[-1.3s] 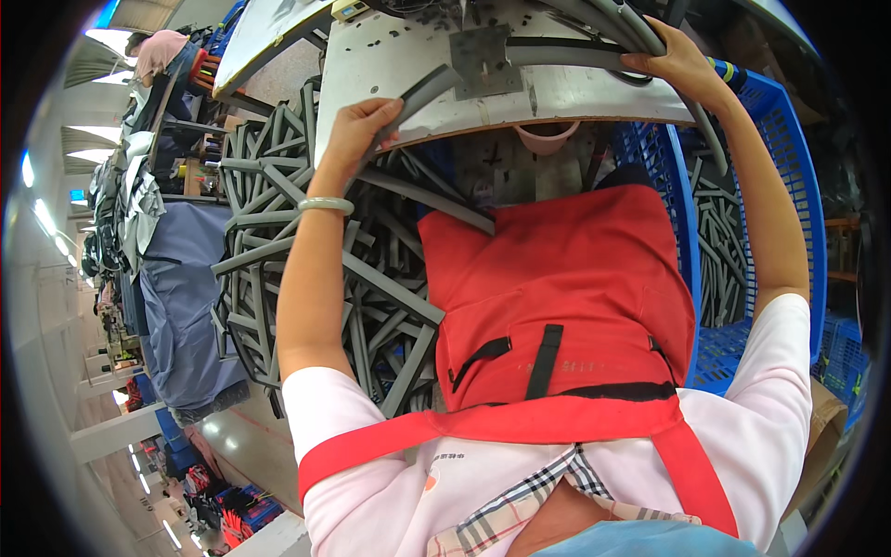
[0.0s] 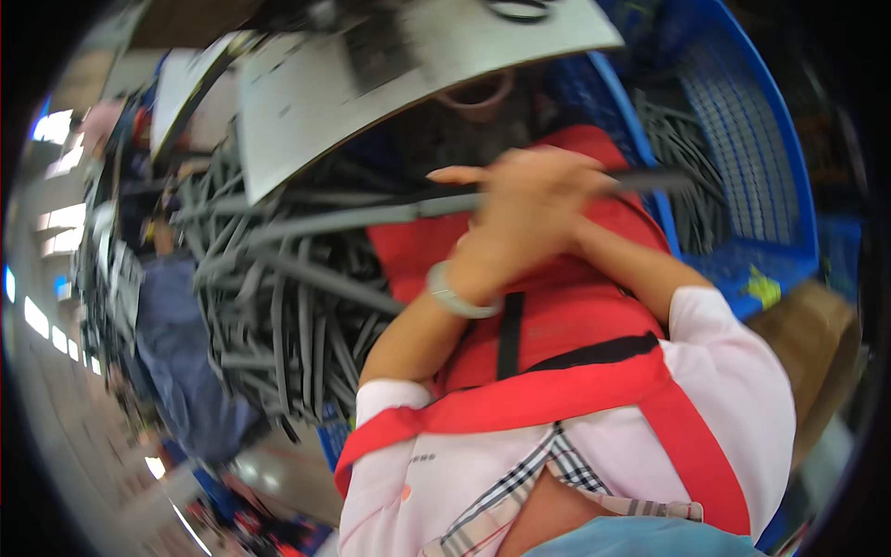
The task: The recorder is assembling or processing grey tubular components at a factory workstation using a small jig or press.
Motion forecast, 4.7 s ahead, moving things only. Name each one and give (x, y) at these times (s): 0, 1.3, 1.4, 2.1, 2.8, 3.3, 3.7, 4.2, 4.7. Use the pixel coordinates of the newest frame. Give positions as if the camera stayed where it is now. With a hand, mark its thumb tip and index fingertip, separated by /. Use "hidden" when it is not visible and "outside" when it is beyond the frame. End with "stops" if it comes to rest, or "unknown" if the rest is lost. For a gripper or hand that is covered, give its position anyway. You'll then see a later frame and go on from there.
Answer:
chain of grey tubes on black webbing: (445, 206) (367, 68) (368, 67) (359, 41) (342, 112) (370, 115) (383, 157) (366, 59) (361, 35)
bundle of grey tubes: hidden hidden hidden hidden (431, 119) (487, 93) (491, 53) outside outside
left hand: (583, 182)/(580, 166) (347, 71)/(348, 74) (343, 66)/(346, 71) (339, 44)/(334, 49) (374, 69)/(370, 70) (395, 49)/(400, 46) (357, 154)/(380, 184) (349, 66)/(351, 65) (343, 42)/(345, 42)
right hand: (482, 219)/(465, 181) (445, 35)/(419, 9) (443, 33)/(418, 8) (430, 8)/outside (399, 196)/(387, 186) (390, 130)/(358, 113) (489, 78)/(460, 50) (462, 17)/outside outside

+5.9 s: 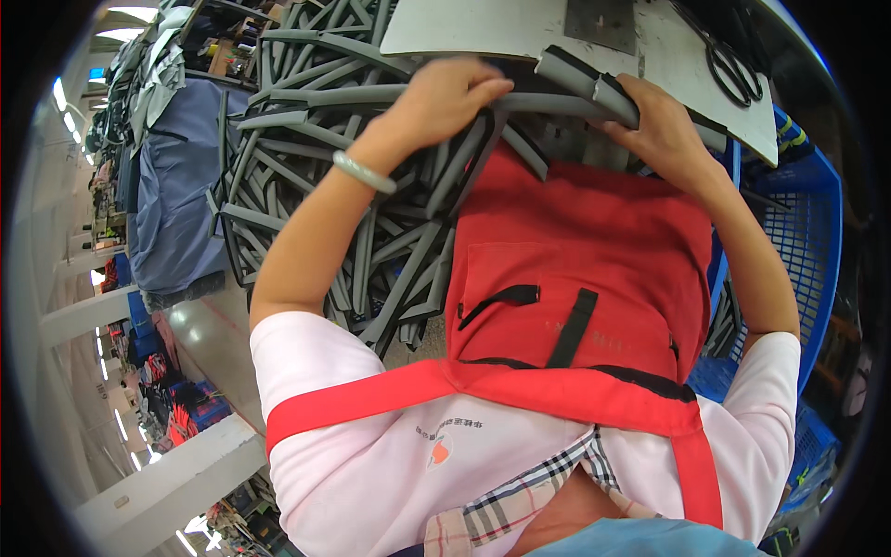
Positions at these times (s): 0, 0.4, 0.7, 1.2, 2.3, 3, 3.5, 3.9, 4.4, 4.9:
chain of grey tubes on black webbing: (508, 103) (524, 121) (549, 136) (597, 43) outside (636, 79) (612, 104) (613, 58) (609, 4) outside
bundle of grey tubes: (620, 100) (645, 105) (682, 109) (731, 67) (728, 31) (642, 120) (731, 97) (754, 91) (747, 62) (750, 58)
left hand: (502, 86)/(495, 84) (457, 145)/(461, 125) (536, 128)/(530, 150) (578, 35)/(569, 30) outside (671, 71)/(663, 61) (586, 116)/(601, 91) (598, 48)/(592, 56) outside outside
right hand: (610, 121)/(616, 93) (641, 128)/(644, 91) (678, 135)/(682, 94) (716, 88)/(731, 42) (705, 36)/(714, 2) (564, 101)/(557, 77) (726, 129)/(734, 72) (735, 106)/(736, 55) (719, 53)/(721, 35) (724, 49)/(728, 29)

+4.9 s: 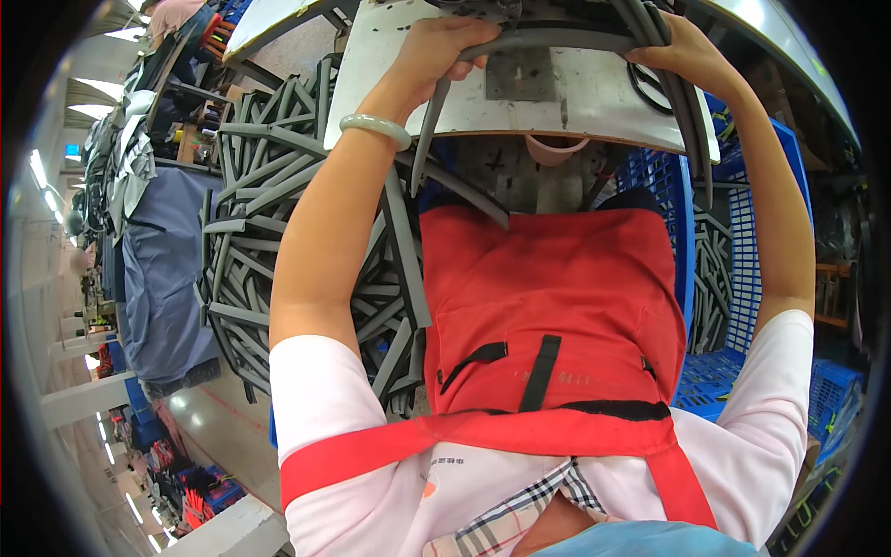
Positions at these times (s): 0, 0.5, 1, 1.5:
chain of grey tubes on black webbing: (512, 38) (519, 183) (505, 240) (563, 268)
bundle of grey tubes: (665, 58) (590, 215) (641, 204) hidden
left hand: (489, 29)/(497, 33) (610, 136)/(601, 125) (479, 264)/(478, 244) (568, 269)/(571, 269)
right hand: (637, 61)/(639, 34) (524, 190)/(512, 170) (647, 227)/(651, 196) (583, 255)/(573, 221)

